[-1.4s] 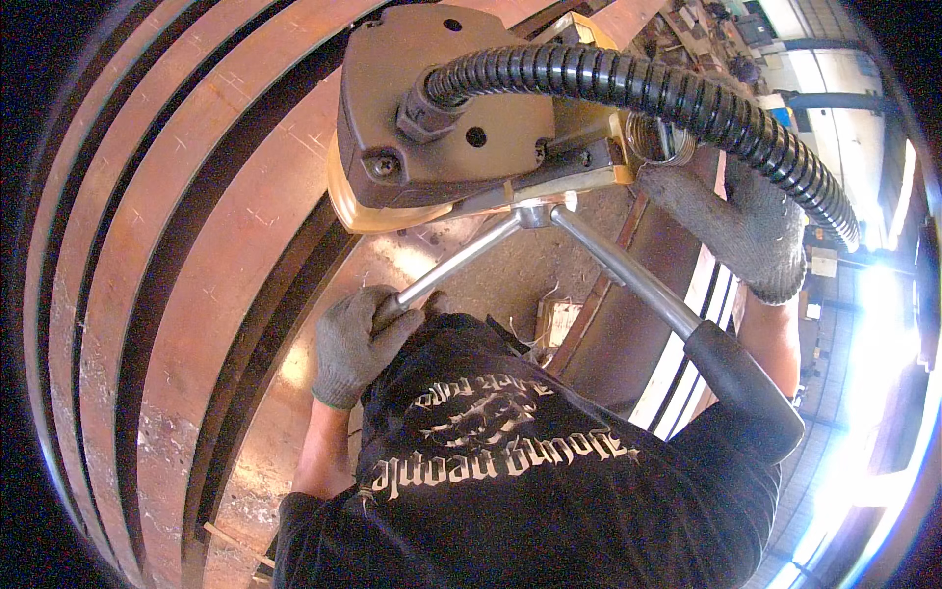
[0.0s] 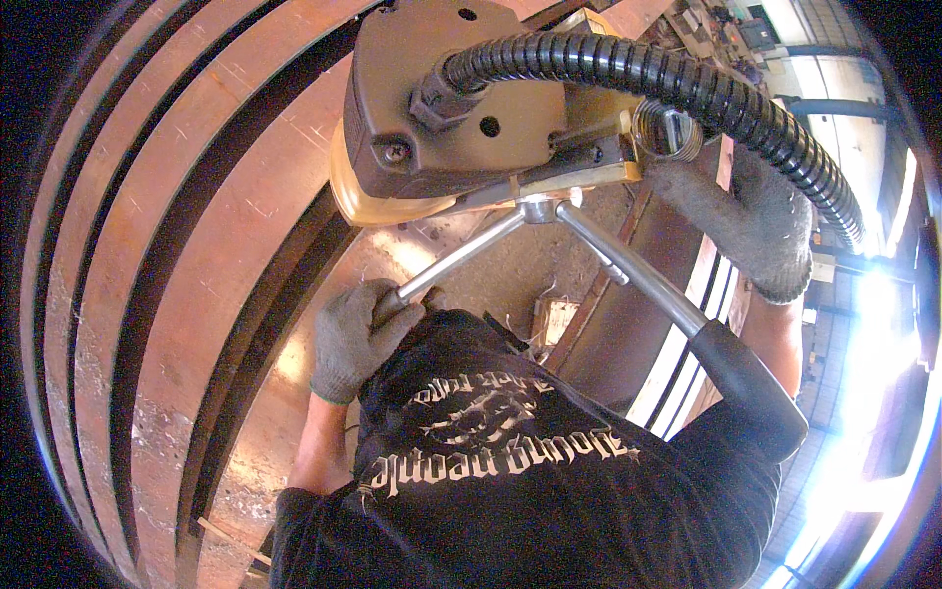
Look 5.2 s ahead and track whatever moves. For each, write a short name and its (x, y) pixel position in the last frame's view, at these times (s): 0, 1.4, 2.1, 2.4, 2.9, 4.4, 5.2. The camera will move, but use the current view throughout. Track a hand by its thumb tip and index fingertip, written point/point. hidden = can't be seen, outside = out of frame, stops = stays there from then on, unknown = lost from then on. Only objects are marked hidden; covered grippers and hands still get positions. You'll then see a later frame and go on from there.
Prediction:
short metal sleeve: (665, 131) hidden hidden hidden (688, 76) (661, 132) (666, 124)
right hand: (650, 165)/(693, 88) (638, 42)/outside (630, 53)/(629, 12) (626, 46)/outside (679, 74)/(672, 30) (665, 168)/(678, 94) (667, 164)/(685, 93)

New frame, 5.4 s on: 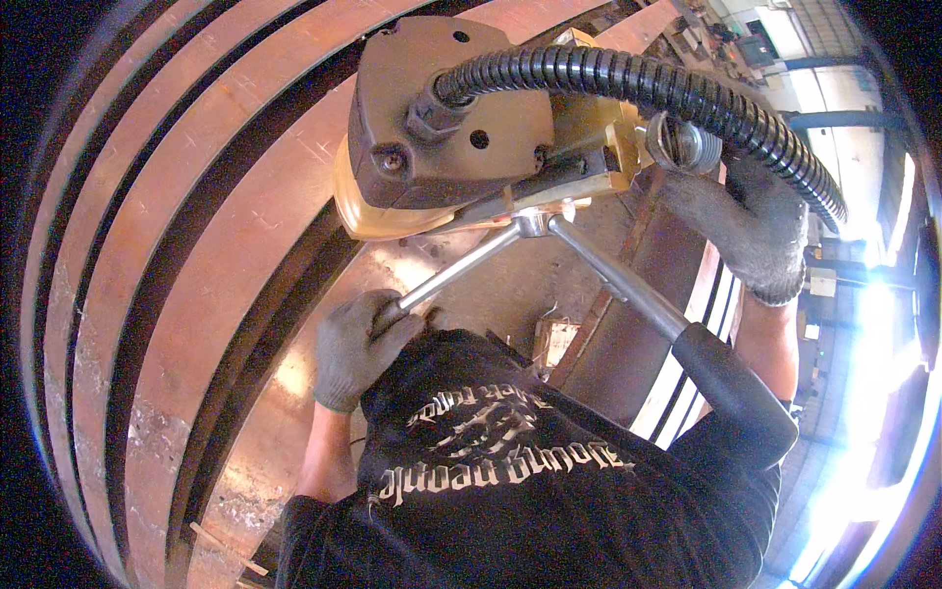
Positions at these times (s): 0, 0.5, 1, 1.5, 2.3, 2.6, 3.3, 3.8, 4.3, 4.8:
yellow magnetic drill with three-spoke feed handle: (508, 152) (489, 143) (601, 212) (396, 111) (569, 217) (397, 111) (407, 119) (447, 150) (477, 122) (518, 155)
short metal sleeve: (683, 144) (734, 227) (763, 319) (737, 367) (666, 414) (663, 411) hidden hidden hidden hidden
left hand: (416, 322)/(392, 303) (282, 302)/(330, 300) (724, 270)/(674, 258) (506, 289)/(493, 279) (645, 150)/(605, 150) (452, 237)/(439, 227) (501, 265)/(501, 237) (467, 269)/(449, 263) (437, 286)/(413, 268) (343, 327)/(315, 305)
right hand: (663, 173)/(676, 107) (722, 245)/(739, 183) (757, 317)/(763, 304) (733, 367)/(738, 356) (665, 409)/(671, 413) (662, 408)/(664, 409) (714, 359)/(725, 361) (688, 250)/(687, 241) (701, 257)/(686, 255) (234, 362)/(260, 330)

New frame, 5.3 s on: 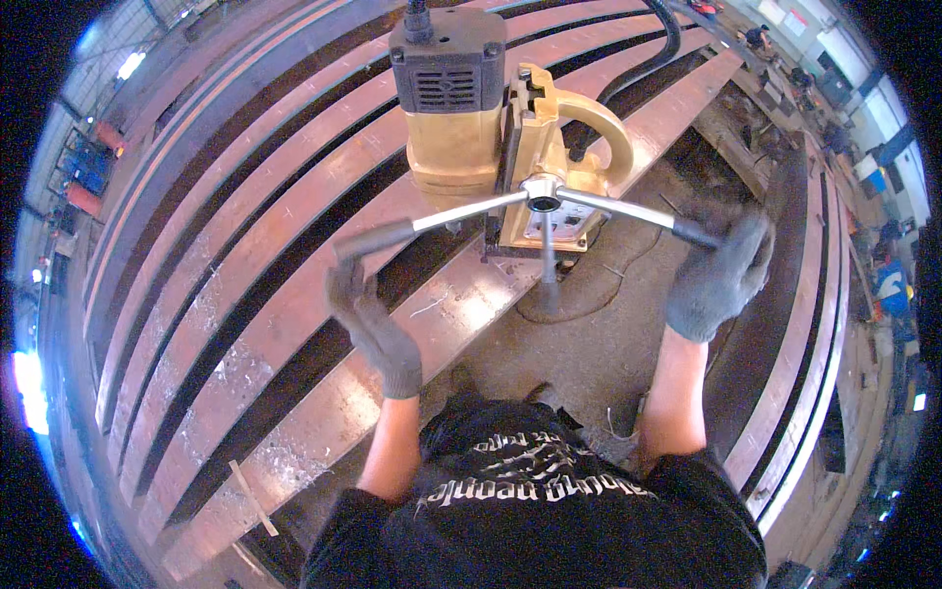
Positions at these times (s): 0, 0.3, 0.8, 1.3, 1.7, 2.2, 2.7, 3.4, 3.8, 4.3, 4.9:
left hand: (355, 294)/(335, 268) (465, 135)/(468, 144) (397, 153)/(415, 180) (394, 174)/(400, 186) (400, 171)/(401, 184) (403, 175)/(403, 183) (380, 203)/(381, 207) (502, 160)/(501, 168) (714, 278)/(699, 259) (400, 266)/(400, 262) (446, 338)/(445, 335)
right hand: (757, 214)/(735, 206) (686, 256)/(674, 264) (553, 167)/(587, 107) (518, 169)/(542, 104) (515, 164)/(524, 92) (542, 183)/(544, 112) (494, 144)/(539, 73) (639, 269)/(655, 231) (487, 288)/(485, 286) (597, 171)/(612, 162) (470, 300)/(475, 298)

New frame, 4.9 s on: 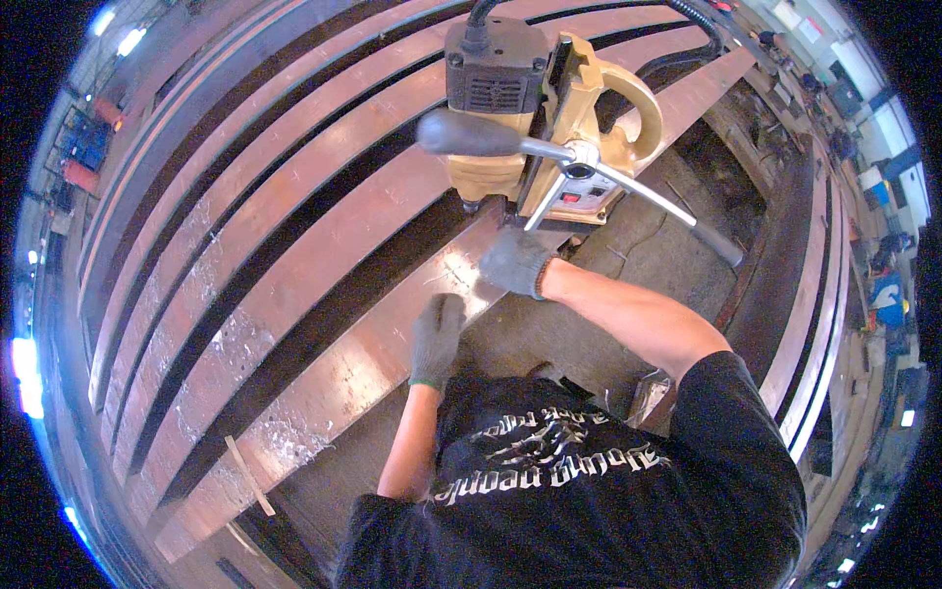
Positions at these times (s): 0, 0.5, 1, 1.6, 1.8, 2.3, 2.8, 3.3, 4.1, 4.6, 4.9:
yellow magnetic drill with three-spoke feed handle: (548, 133) (555, 121) (506, 113) (564, 122) (587, 137) (570, 125) (490, 122) (492, 132) (450, 153) (481, 136) (561, 136)
left hand: (461, 307)/(458, 305) (430, 199)/(395, 165) (597, 281)/(594, 278) (774, 205)/(741, 175) (402, 108)/(432, 126) (757, 219)/(743, 204) (583, 269)/(581, 265) (617, 229)/(614, 227) (605, 222)/(593, 213) (553, 182)/(494, 190) (477, 44)/(397, 6)
right hand: (486, 269)/(491, 267) (750, 235)/(726, 223) (426, 279)/(408, 280) (540, 309)/(536, 304) (604, 313)/(597, 315) (693, 295)/(679, 305) (652, 241)/(657, 234) (562, 180)/(589, 122) (590, 168)/(584, 151) (589, 209)/(588, 199) (599, 243)/(609, 233)

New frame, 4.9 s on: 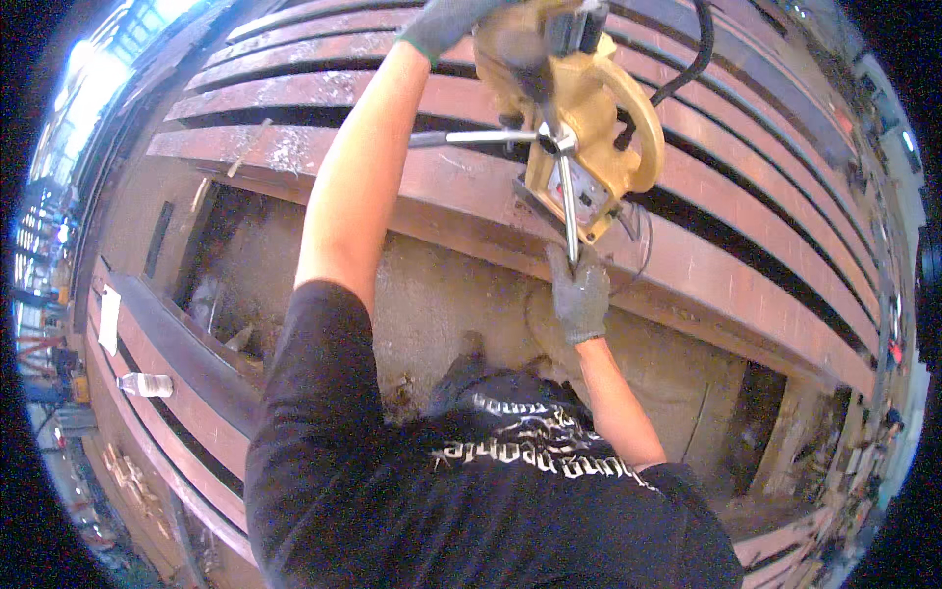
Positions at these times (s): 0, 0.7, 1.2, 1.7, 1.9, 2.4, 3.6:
yellow magnetic drill with three-spoke feed handle: (574, 110) (591, 160) (593, 169) (609, 191) (602, 169) (586, 149) (573, 137)
black power cord with plug: (582, 303) (582, 303) (582, 303) (582, 303) (589, 303) (684, 369) (695, 407)
left hand: outside (516, 64)/outside (516, 97)/(491, 32) (483, 202)/(462, 181) (489, 194)/(461, 204) (480, 199)/(451, 199) (461, 202)/(430, 207)
right hand: (554, 249)/(574, 262) (642, 269)/(660, 268) (681, 231)/(700, 221) (768, 193)/(744, 185) (683, 227)/(672, 231) (813, 454)/(813, 454) (769, 299)/(774, 301)

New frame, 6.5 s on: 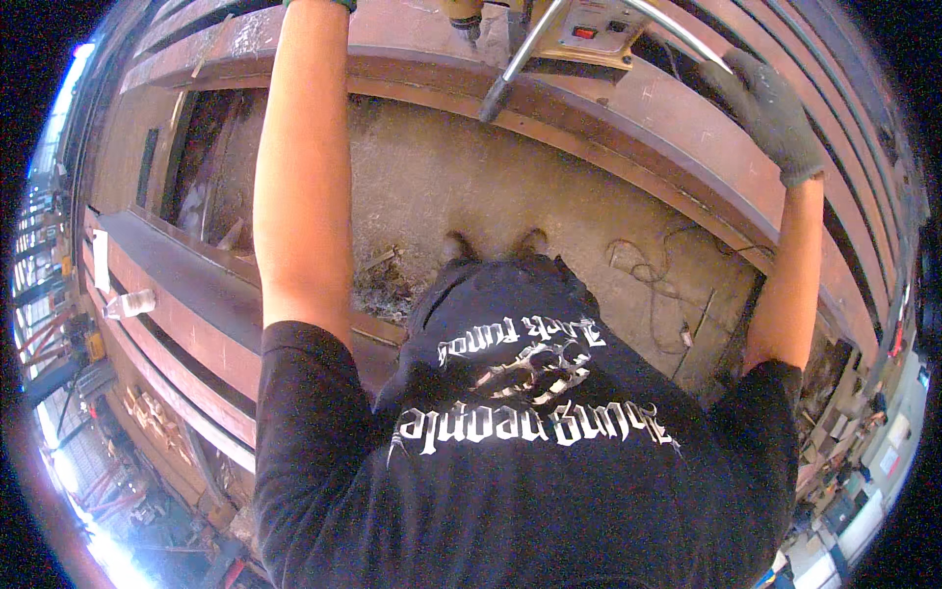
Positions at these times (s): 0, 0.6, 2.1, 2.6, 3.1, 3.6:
yellow magnetic drill with three-spoke feed handle: (559, 18) outside (570, 4) (570, 2) outside outside
right hand: (710, 70)/(726, 66) (703, 66)/(724, 77) (654, 82)/(670, 83) (654, 79)/(671, 81) (762, 39)/(779, 31) outside

